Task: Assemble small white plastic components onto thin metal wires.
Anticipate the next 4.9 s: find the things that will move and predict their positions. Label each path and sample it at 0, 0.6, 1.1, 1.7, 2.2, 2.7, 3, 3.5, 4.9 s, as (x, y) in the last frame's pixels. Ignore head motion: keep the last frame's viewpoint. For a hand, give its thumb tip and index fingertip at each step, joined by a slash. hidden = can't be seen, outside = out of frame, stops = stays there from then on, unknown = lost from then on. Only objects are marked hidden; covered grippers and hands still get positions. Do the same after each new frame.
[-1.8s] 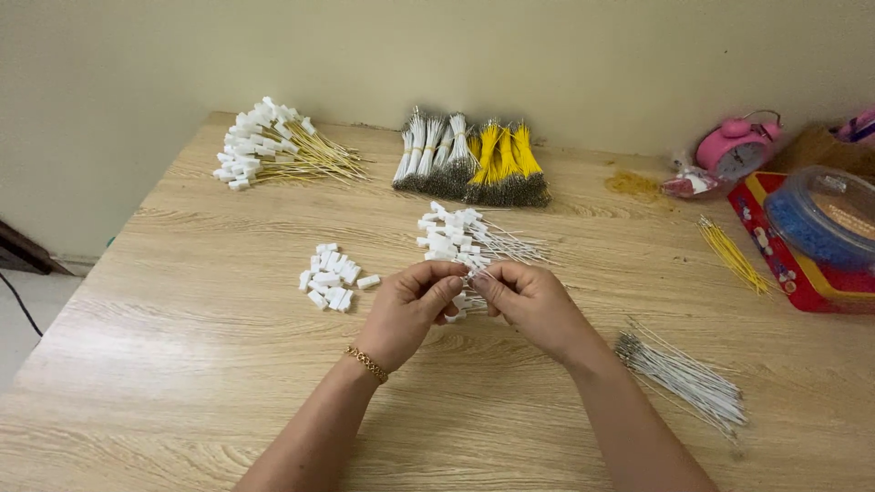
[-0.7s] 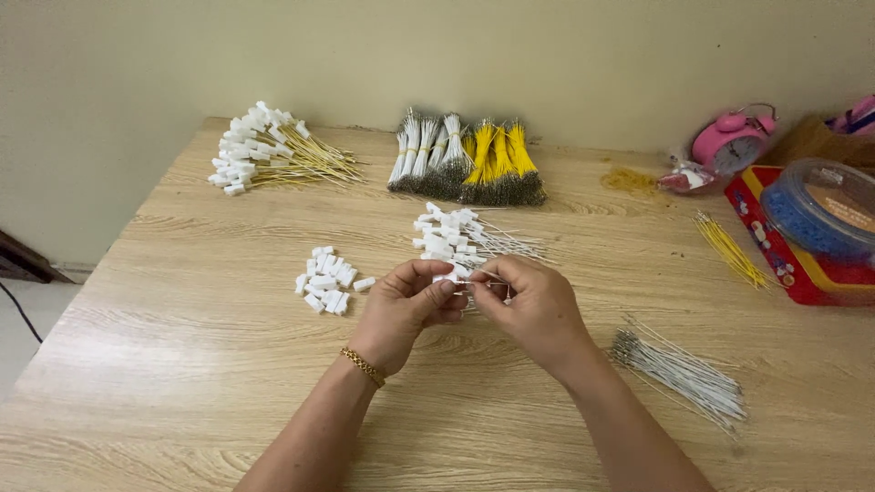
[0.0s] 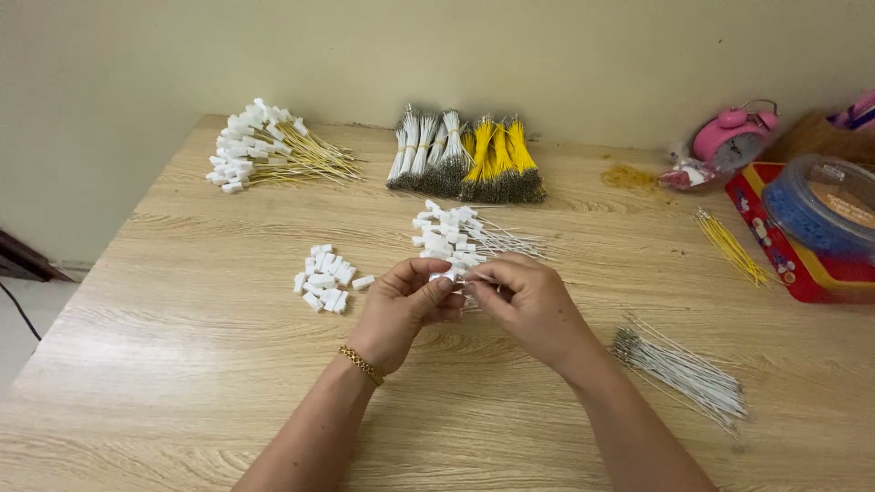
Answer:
small white plastic connector: (362, 282) (362, 282) hidden hidden (455, 276) (442, 272) (440, 273) (442, 277) hidden
left hand: (443, 279)/(441, 267) (449, 283)/(449, 273) (408, 282)/(403, 242) (422, 262)/(430, 241) (453, 276)/(455, 275) (429, 263)/(446, 262) (419, 256)/(444, 264) (421, 258)/(447, 266) (367, 270)/(355, 254)
right hand: (473, 289)/(468, 285) (468, 293)/(471, 289) (476, 287)/(467, 288) (488, 273)/(482, 273) (475, 283)/(478, 284) (480, 281)/(473, 277) (478, 286)/(472, 280) (473, 286)/(473, 285) (477, 276)/(467, 274)

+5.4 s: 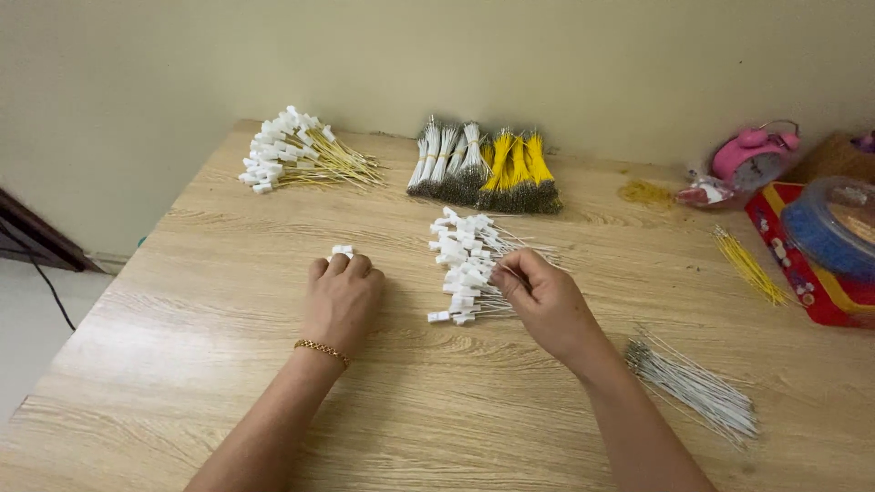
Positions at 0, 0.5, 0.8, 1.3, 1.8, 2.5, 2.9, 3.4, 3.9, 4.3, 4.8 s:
small white plastic connector: hidden (352, 309) (352, 309) (352, 309) (352, 309) (352, 309) hidden hidden hidden (462, 278) (465, 282)
small bunch of thin white wires: (509, 271) (514, 271) (509, 276) (508, 281) (499, 282) (492, 284) (492, 272) (508, 266) (506, 278) stops
left hand: (370, 286)/(372, 285) (449, 256)/(453, 245) (454, 262)/(459, 252) (456, 264)/(464, 263) (456, 264)/(459, 264) (459, 270)/(460, 266) (420, 275)/(411, 249) (374, 320)/(368, 311) (411, 296)/(413, 275) (459, 287)/(469, 264) (449, 275)/(465, 270)
right hand: (497, 273)/(496, 278) (496, 278)/(491, 272) (492, 283)/(493, 277) (490, 285)/(489, 282) (486, 288)/(479, 283) (482, 292)/(478, 290) (495, 287)/(485, 286) (501, 267)/(509, 261) (492, 282)/(484, 276) (501, 276)/(493, 279) (497, 280)/(492, 285)

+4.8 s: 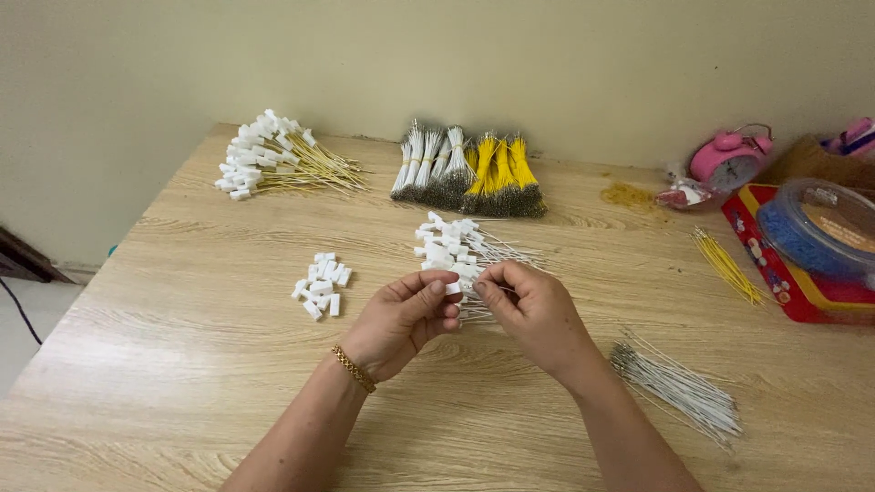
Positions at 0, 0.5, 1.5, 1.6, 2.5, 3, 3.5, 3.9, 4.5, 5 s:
bunch of white wires with metal tips: hidden hidden hidden hidden (640, 366) (679, 337) (689, 327) (697, 308) (791, 330) (811, 301)
left hand: (436, 281)/(451, 276) (435, 281)/(451, 278) (444, 281)/(451, 278) (444, 288)/(430, 271) (337, 304)/(324, 303) (337, 297)/(336, 283) (348, 294)/(345, 280) (536, 352)/(558, 344) (670, 383)/(680, 375) (697, 389)/(703, 376)
right hand: (483, 285)/(478, 291) (480, 292)/(476, 295) (472, 295)/(469, 293) (479, 288)/(475, 290) (648, 382)/(654, 378) (678, 361)/(672, 338) (683, 336)/(677, 340) (697, 318)/(689, 330) (816, 303)/(797, 308) (802, 293)/(799, 299)

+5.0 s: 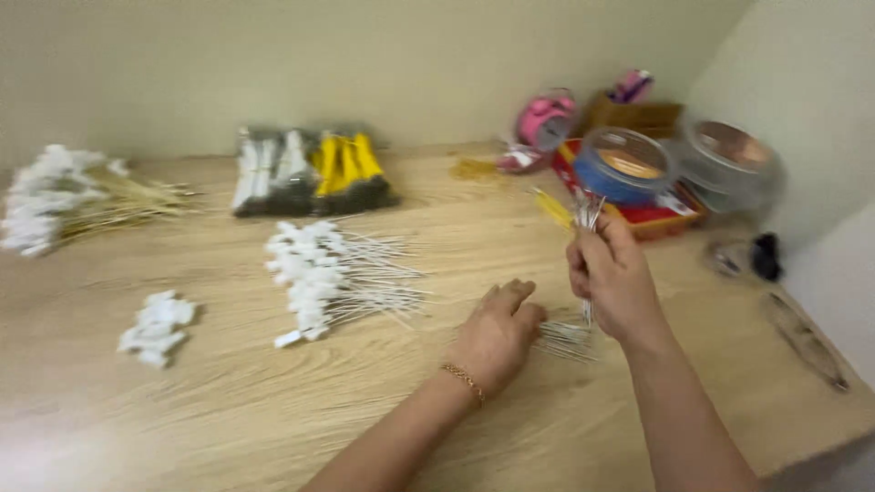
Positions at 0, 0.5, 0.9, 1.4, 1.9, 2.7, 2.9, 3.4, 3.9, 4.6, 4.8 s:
small white plastic connector: hidden hidden (290, 301) (308, 312) (296, 308) (288, 308) (287, 309) (295, 310) hidden hidden hidden
bunch of white wires with metal tips: (587, 230) (345, 273) (332, 282) (322, 291) (334, 285) (324, 290) (319, 297) (314, 296) (330, 284) (343, 252) (342, 252)
left hand: (535, 327)/(537, 314) (285, 294)/(285, 289) (276, 302)/(283, 289) (292, 308)/(300, 305) (276, 305)/(282, 299) (270, 302)/(279, 298) (268, 303)/(278, 300) (279, 302)/(287, 301) (203, 327)/(178, 307) (110, 373)/(98, 365) (115, 367)/(109, 350)
right hand: (579, 225)/(579, 231) (341, 286)/(340, 295) (316, 309)/(318, 301) (302, 306)/(310, 309) (315, 308)/(315, 300) (306, 316)/(318, 313) (304, 320)/(315, 321) (304, 318)/(312, 317) (328, 296)/(333, 302) (339, 255)/(329, 264) (340, 254)/(326, 254)

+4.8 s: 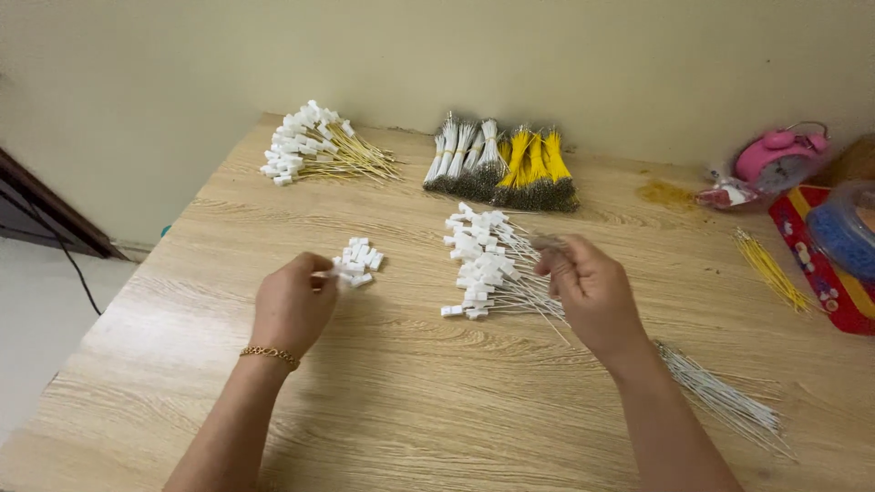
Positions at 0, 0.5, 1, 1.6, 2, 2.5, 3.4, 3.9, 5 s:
small white plastic connector: (324, 275) (482, 286) (478, 281) (478, 286) (481, 291) (482, 291) hidden hidden hidden
small white plastic connector: (362, 280) (362, 280) (362, 280) (362, 280) (362, 280) (362, 280) (374, 295) (380, 303) (482, 285)
bunch of white wires with metal tips: (551, 249) (530, 277) (526, 281) (524, 285) (519, 289) (516, 283) (525, 274) (525, 266) (515, 290)
left hand: (332, 287)/(330, 272) (482, 295)/(486, 278) (467, 280)/(474, 271) (464, 282)/(473, 275) (469, 287)/(476, 280) (468, 287)/(474, 280) (362, 279)/(366, 267) (373, 307)/(376, 300) (483, 292)/(484, 277)
right hand: (550, 251)/(533, 246) (510, 294)/(508, 284) (516, 296)/(509, 294) (513, 302)/(516, 301) (507, 304)/(509, 305) (506, 301)/(510, 305) (517, 280)/(512, 290) (516, 279)/(510, 278) (501, 301)/(500, 296)

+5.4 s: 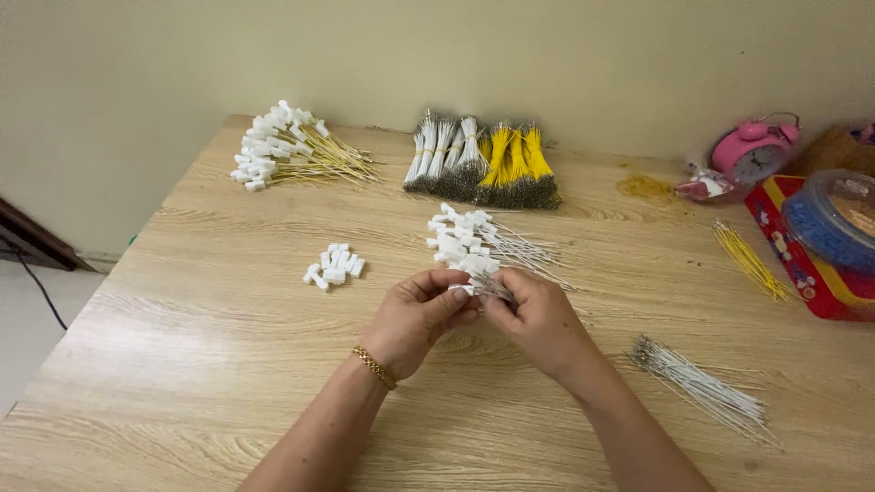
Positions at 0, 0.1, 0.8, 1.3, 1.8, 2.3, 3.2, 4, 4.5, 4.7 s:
small white plastic connector: (461, 290) (460, 289) (452, 326) (449, 358) stops
small white plastic connector: hidden hidden hidden hidden (470, 288) (451, 281) (465, 284) (474, 291) (444, 334) (460, 344)
bunch of white wires with metal tips: (494, 286) (492, 290) (515, 266) (517, 274) (513, 276) (501, 285) (501, 284) (497, 294) (510, 268) (529, 251)
single thin white wire: hidden hidden (494, 314) (496, 347) stops
single thin white wire: hidden hidden hidden hidden hidden hidden hidden hidden (491, 330) (507, 343)
left hand: (461, 293)/(463, 278) (463, 294)/(464, 278) (346, 279)/(343, 270) (395, 263)/(408, 246) (463, 278)/(471, 280) (435, 269)/(446, 262) (450, 279)/(454, 273) (461, 284)/(460, 278) (301, 272)/(304, 251) (302, 283)/(316, 264)
right hand: (486, 303)/(486, 299) (479, 305)/(483, 302) (509, 265)/(498, 265) (502, 280)/(497, 280) (490, 294)/(490, 285) (475, 299)/(481, 293) (486, 297)/(485, 288) (494, 308)/(493, 304) (504, 270)/(489, 270) (523, 255)/(519, 241)

